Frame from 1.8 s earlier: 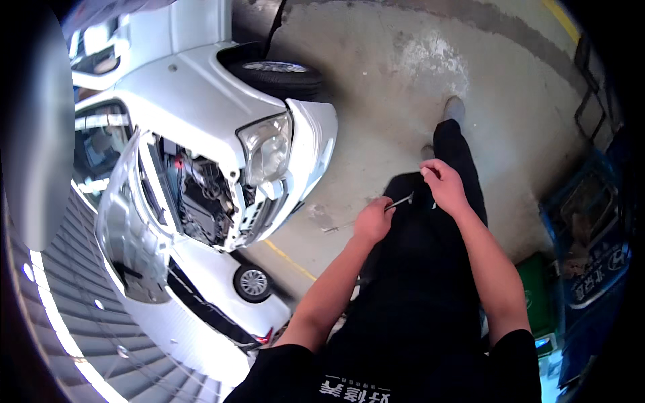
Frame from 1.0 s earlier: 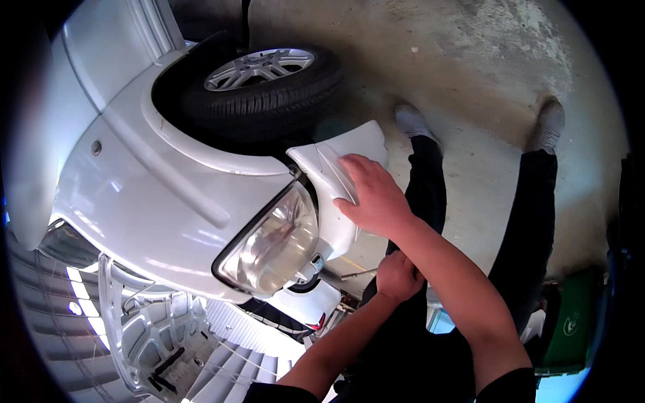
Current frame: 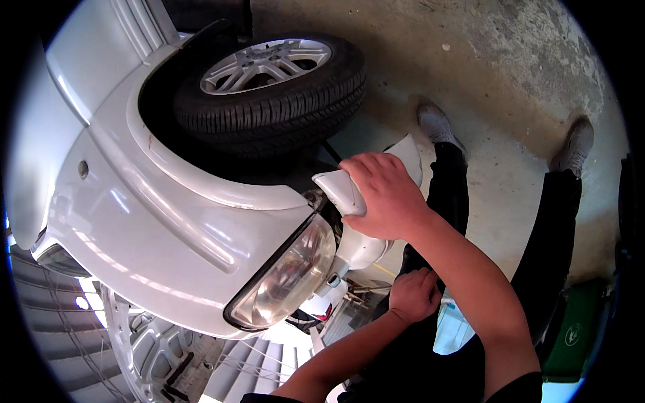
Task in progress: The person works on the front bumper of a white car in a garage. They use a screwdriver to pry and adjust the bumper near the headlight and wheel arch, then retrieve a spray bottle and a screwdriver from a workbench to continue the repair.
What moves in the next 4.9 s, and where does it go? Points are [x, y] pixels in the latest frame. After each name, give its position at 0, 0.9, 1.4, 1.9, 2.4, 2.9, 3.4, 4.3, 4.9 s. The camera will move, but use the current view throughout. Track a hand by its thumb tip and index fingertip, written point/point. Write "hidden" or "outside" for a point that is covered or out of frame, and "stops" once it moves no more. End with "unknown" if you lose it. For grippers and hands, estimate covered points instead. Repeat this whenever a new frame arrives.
right hand: [354, 211]/[349, 166] [354, 213]/[332, 169] [342, 213]/[318, 176] [346, 208]/[329, 169] [351, 210]/[335, 166] [359, 200]/[350, 157] [358, 205]/[350, 161] [345, 185]/[341, 161] [335, 190]/[331, 174]

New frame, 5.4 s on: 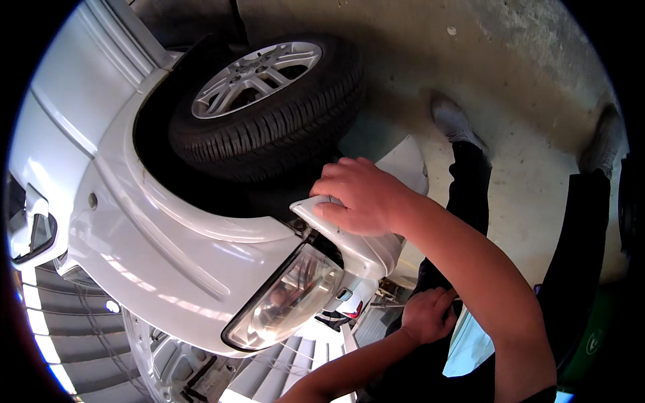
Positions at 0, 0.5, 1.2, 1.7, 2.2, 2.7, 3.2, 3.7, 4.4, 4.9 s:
white front bumper: [365, 240] [364, 245] [363, 236] [373, 227] [378, 223] [391, 213] [391, 213] [376, 236] stops
T-handle socket wrench: [421, 303] [417, 299] [408, 296] [415, 296] [417, 297] [424, 301] [430, 312] [423, 306] [427, 324] [466, 325]
left hand: [453, 308]/[454, 295] [451, 307]/[450, 294] [447, 307]/[448, 291] [451, 306]/[451, 289] [448, 305]/[453, 289] [455, 306]/[457, 287] [464, 311]/[465, 293] [455, 308]/[456, 292] [475, 317]/[478, 302] [537, 305]/[538, 298]
right hand: [323, 209]/[321, 199] [307, 212]/[308, 212] [304, 204]/[308, 204] [320, 191]/[323, 187] [327, 191]/[329, 186] [449, 194]/[455, 185] [504, 266]/[508, 252] [359, 250]/[349, 180] [426, 298]/[441, 249] [494, 337]/[518, 306]

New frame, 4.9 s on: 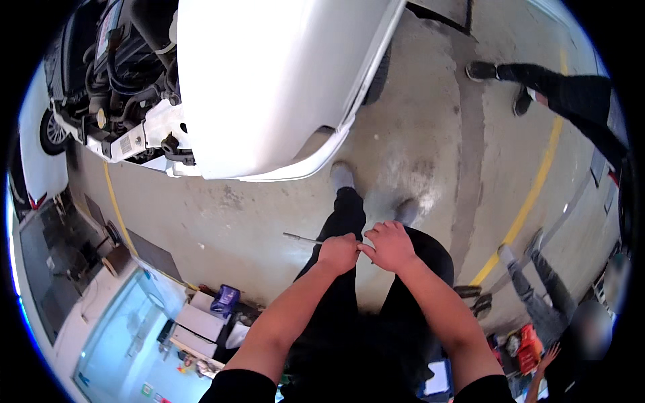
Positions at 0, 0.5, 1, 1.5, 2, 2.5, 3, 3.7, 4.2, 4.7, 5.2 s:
white front bumper: [307, 164] [307, 164] [309, 155] [309, 156] [291, 145] [292, 145] [307, 160] [292, 145] stops
T-handle socket wrench: [331, 244] [365, 206] [368, 178] [367, 172] stops
left hand: [359, 251]/[355, 250] [382, 204]/[381, 204] [382, 180]/[380, 177] [292, 169]/[303, 157] [287, 168]/[302, 141] [289, 164]/[304, 136] unknown
right hand: [362, 248]/[371, 239] [382, 192]/[381, 176] [355, 143]/[349, 123] [346, 124]/[341, 111] [347, 120]/[339, 109] [347, 113]/[335, 103] [346, 115]/[332, 102] [343, 108]/[333, 98] [351, 101]/[332, 98] [353, 111]/[338, 100] [349, 113]/[340, 107]

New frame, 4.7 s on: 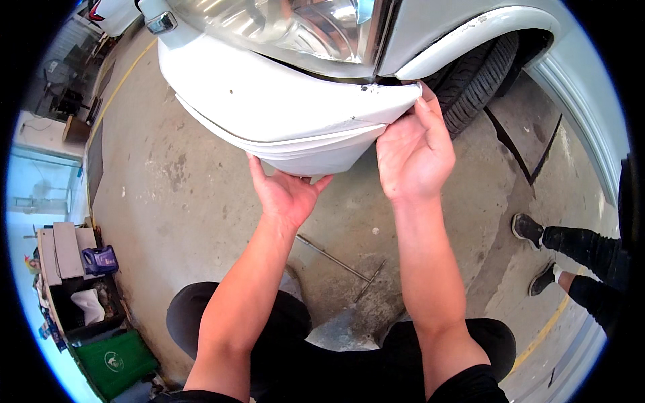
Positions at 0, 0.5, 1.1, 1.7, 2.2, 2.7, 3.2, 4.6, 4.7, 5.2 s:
left hand: [254, 151]/[299, 144] [259, 147]/[305, 135] [260, 141]/[304, 131] [258, 146]/[303, 137] [258, 145]/[303, 137] [258, 142]/[306, 131] [254, 144]/[306, 131] [295, 155]/[275, 138] [290, 157]/[271, 141] [291, 156]/[277, 139]
right hand: [424, 102]/[410, 73] [415, 100]/[407, 82] [418, 99]/[413, 84] [420, 103]/[411, 89] [416, 105]/[410, 90] [411, 98]/[410, 81] [412, 97]/[407, 77] [411, 95]/[406, 85] [427, 96]/[403, 91] [413, 102]/[399, 102]

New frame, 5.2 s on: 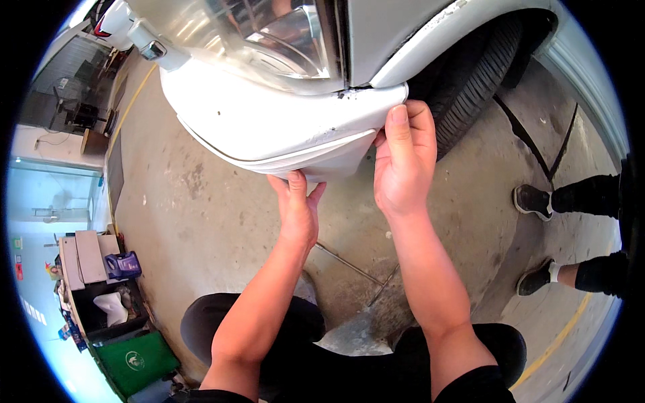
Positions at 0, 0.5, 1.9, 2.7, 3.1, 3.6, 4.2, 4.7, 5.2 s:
white front bumper: [274, 129] [258, 136] [259, 133] [265, 134] [282, 130] [296, 121] [300, 125] stops
T-handle socket wrench: [352, 266] [352, 266] [352, 266] [352, 266] [352, 266] [352, 266] [352, 266] [343, 257] [175, 379]
right hand: [400, 108]/[388, 108] [418, 95]/[379, 76] [409, 86]/[371, 73] [407, 100]/[395, 83] [423, 100]/[410, 84] [409, 152]/[399, 148] [375, 368]/[386, 357] [329, 256]/[332, 247] [177, 383]/[171, 380]

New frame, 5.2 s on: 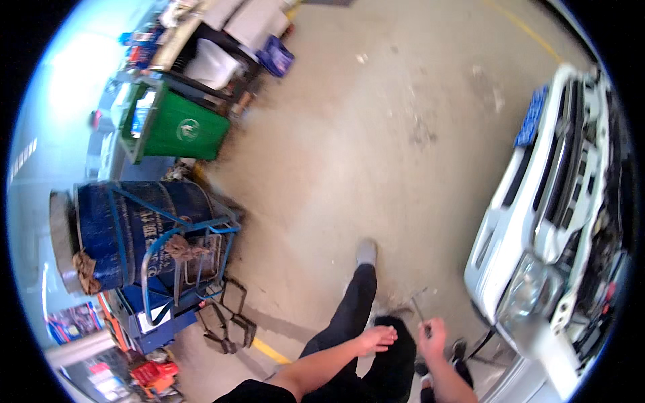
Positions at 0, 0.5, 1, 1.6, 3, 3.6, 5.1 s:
T-handle socket wrench: [425, 325] [316, 242] [255, 234] [204, 103] [220, 11] [187, 22] hidden
white workbench drawer: [264, 22] [264, 22] [264, 22] [264, 22] [264, 22] [251, 24] hidden
left hand: [391, 327]/[395, 333] [328, 246]/[327, 250] [257, 232]/[254, 233] [201, 100]/[203, 98] [203, 11]/[205, 16] [189, 13]/[189, 18] [144, 10]/[144, 19]
right hand: [422, 326]/[426, 326] [356, 312]/[355, 288] [470, 214]/[470, 219] outside outside outside outside

